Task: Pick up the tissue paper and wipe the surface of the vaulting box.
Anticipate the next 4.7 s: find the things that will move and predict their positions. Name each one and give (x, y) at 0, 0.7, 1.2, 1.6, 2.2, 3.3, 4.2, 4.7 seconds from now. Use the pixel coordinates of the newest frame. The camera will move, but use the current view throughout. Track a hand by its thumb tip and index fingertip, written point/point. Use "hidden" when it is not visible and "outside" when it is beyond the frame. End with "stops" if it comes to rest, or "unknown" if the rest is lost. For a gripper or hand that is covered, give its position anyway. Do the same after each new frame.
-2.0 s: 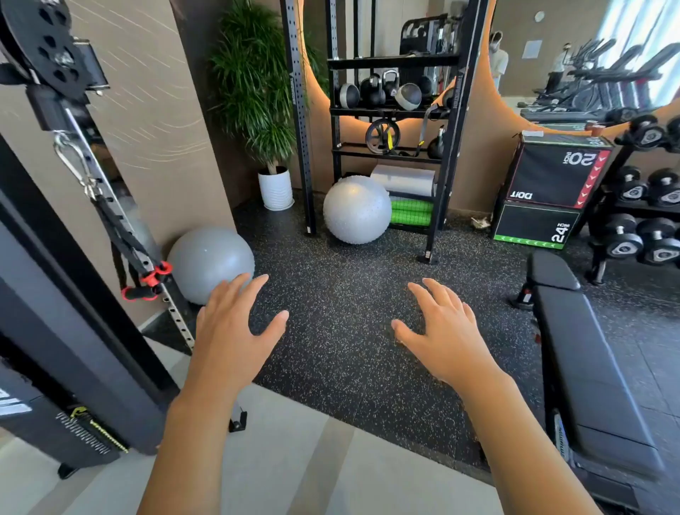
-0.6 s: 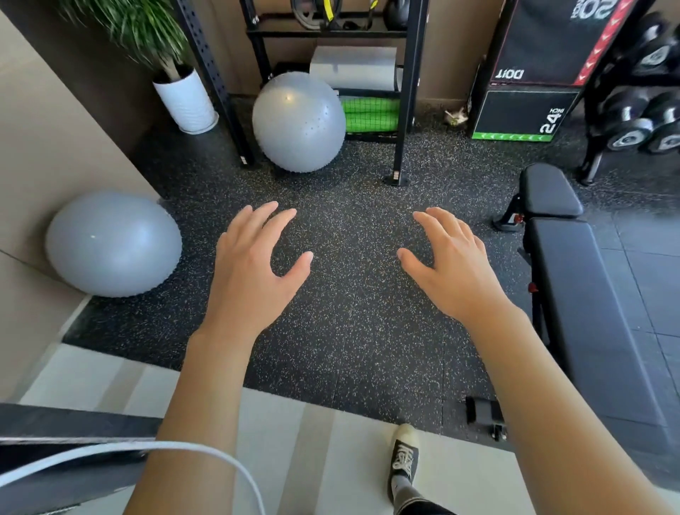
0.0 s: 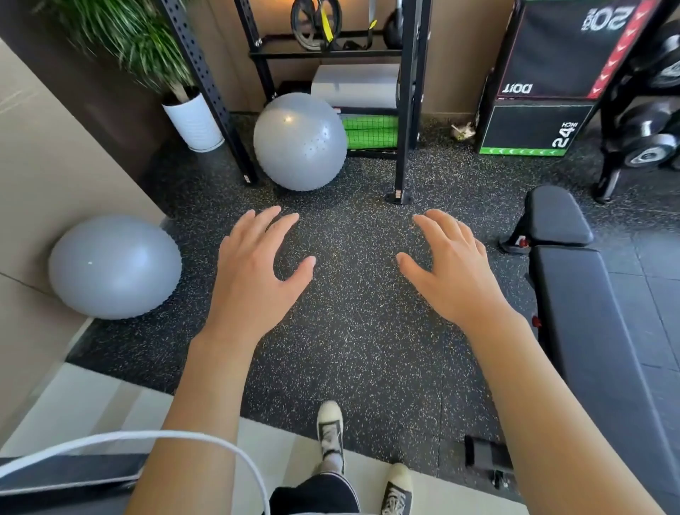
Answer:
left hand: (309, 257)/(294, 216) (323, 142)/(316, 116) (332, 82)/(331, 54) (378, 64)/(377, 38) (464, 21)/outside outside outside outside
right hand: (401, 253)/(417, 216) (385, 145)/(402, 121) (387, 79)/(409, 60) (424, 64)/(444, 48) (513, 25)/(529, 12) outside outside outside

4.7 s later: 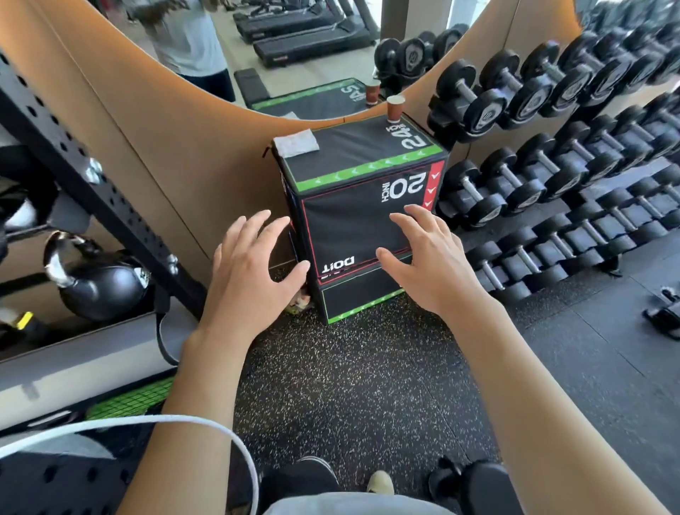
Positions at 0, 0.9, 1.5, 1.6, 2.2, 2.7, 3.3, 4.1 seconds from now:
white tissue paper: (295, 143) (295, 143) (295, 143) (295, 143) (295, 143) (296, 141) (319, 148) (345, 156)
left hand: (301, 261)/(285, 218) (296, 149)/(287, 129) (279, 134)/(270, 120) (277, 131)/(268, 118) (283, 133)/(273, 125) (294, 149)/(289, 142) (310, 159)/(310, 151) (330, 167)/(335, 155)
right hand: (381, 249)/(395, 215) (344, 142)/(355, 128) (317, 129)/(325, 116) (313, 128)/(319, 115) (303, 124)/(303, 119) (309, 146)/(305, 143) (325, 156)/(325, 154) (340, 158)/(344, 149)

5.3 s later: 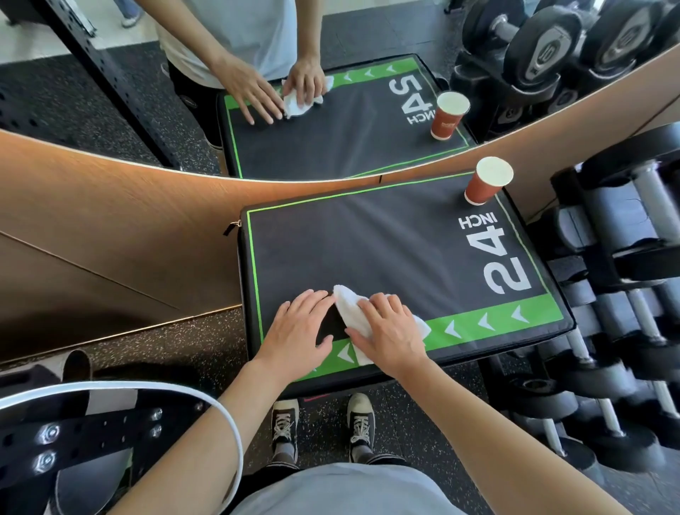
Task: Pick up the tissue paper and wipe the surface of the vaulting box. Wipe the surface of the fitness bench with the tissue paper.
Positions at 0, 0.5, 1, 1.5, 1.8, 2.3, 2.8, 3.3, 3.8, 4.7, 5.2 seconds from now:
white tissue paper: (367, 322) (373, 321) (414, 377) outside outside outside outside outside outside outside outside
left hand: (331, 333)/(331, 293) (330, 329)/(332, 291) (358, 358)/(380, 319) (424, 508)/(467, 476) outside outside outside outside outside outside outside
right hand: (351, 327)/(365, 307) (358, 318)/(377, 319) (401, 365)/(420, 376) outside outside outside outside outside outside outside outside

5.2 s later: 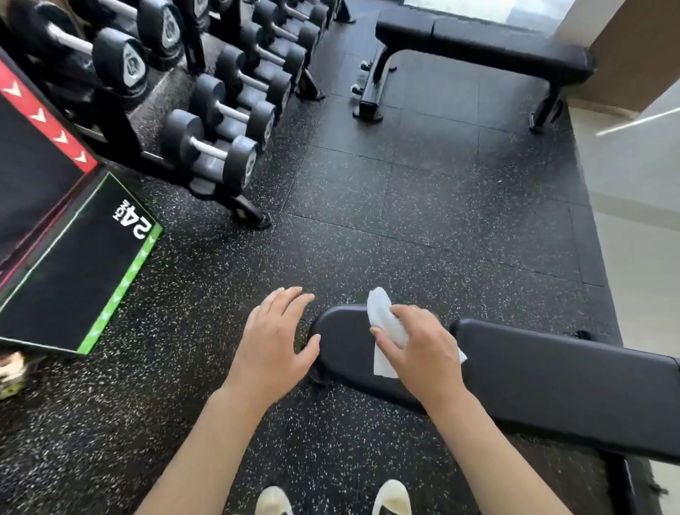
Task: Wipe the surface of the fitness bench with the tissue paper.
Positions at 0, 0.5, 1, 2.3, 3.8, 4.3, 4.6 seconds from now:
white tissue paper: (395, 332) (371, 334) (333, 353) (340, 363) (376, 361) (390, 329) (332, 363)
left hand: (316, 335)/(308, 294) (322, 339)/(318, 317) (308, 336)/(310, 324) (318, 335)/(321, 320) (337, 338)/(344, 326) (322, 338)/(328, 325) (311, 336)/(317, 322)
right hand: (377, 328)/(391, 314) (356, 331)/(367, 325) (320, 352)/(335, 352) (330, 361)/(341, 358) (368, 354)/(376, 350) (380, 322)/(389, 320) (321, 364)/(330, 356)

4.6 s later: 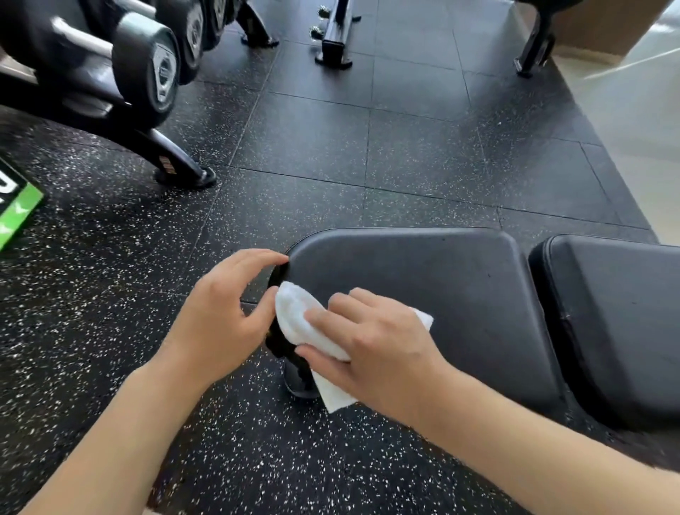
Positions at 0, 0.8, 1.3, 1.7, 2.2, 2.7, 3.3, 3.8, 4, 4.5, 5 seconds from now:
white tissue paper: (327, 337) (449, 241) (399, 264) (360, 264) (432, 232) (409, 244) (371, 239) (381, 295) (486, 264) (503, 270) (404, 343)
left hand: (274, 289)/(285, 259) (305, 290)/(316, 263) (298, 282)/(309, 254) (281, 278)/(291, 251) (281, 277)/(295, 251) (271, 272)/(285, 248) (262, 279)/(277, 258) (301, 283)/(311, 254) (354, 302)/(366, 279) (378, 304)/(390, 280) (352, 288)/(370, 268)
right hand: (300, 340)/(319, 325) (429, 225)/(441, 223) (380, 252)/(400, 257) (331, 259)/(350, 252) (409, 213)/(424, 221) (391, 236)/(405, 233) (348, 230)/(363, 223) (362, 290)/(371, 279) (469, 256)/(476, 249) (489, 252)/(497, 252) (393, 348)/(405, 333)

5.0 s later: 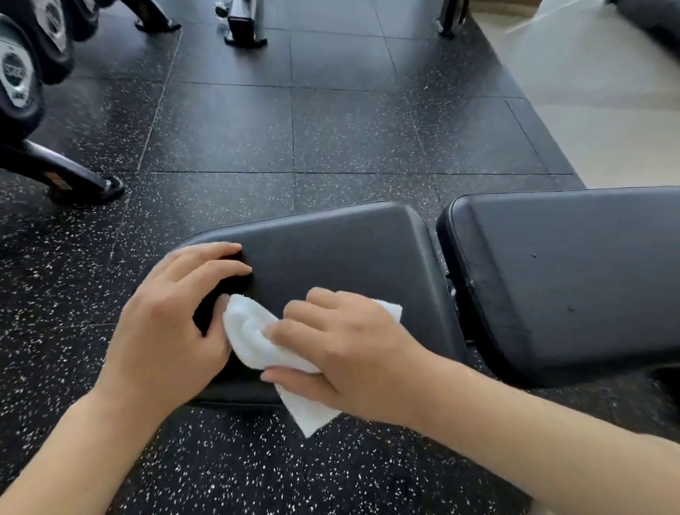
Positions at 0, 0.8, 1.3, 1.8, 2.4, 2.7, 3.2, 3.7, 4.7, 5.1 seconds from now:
white tissue paper: (285, 350) (392, 246) (388, 386) (331, 266) (364, 217) (238, 357) (221, 375) (261, 301) (385, 212) (259, 226)
left hand: (223, 298)/(246, 270) (229, 295)/(247, 272) (270, 299)/(287, 273) (217, 303)/(238, 278) (171, 306)/(185, 269) (173, 296)/(187, 262) (172, 294)/(189, 262) (185, 287)/(199, 251) (229, 239)/(220, 234) (225, 247)/(221, 239)
right hand: (266, 361)/(290, 338) (378, 233)/(384, 224) (376, 395)/(385, 369) (310, 257)/(327, 244) (352, 202)/(367, 194) (213, 360)/(233, 337) (195, 377)/(218, 355) (241, 297)/(262, 279) (376, 201)/(385, 205) (225, 203)/(260, 221)

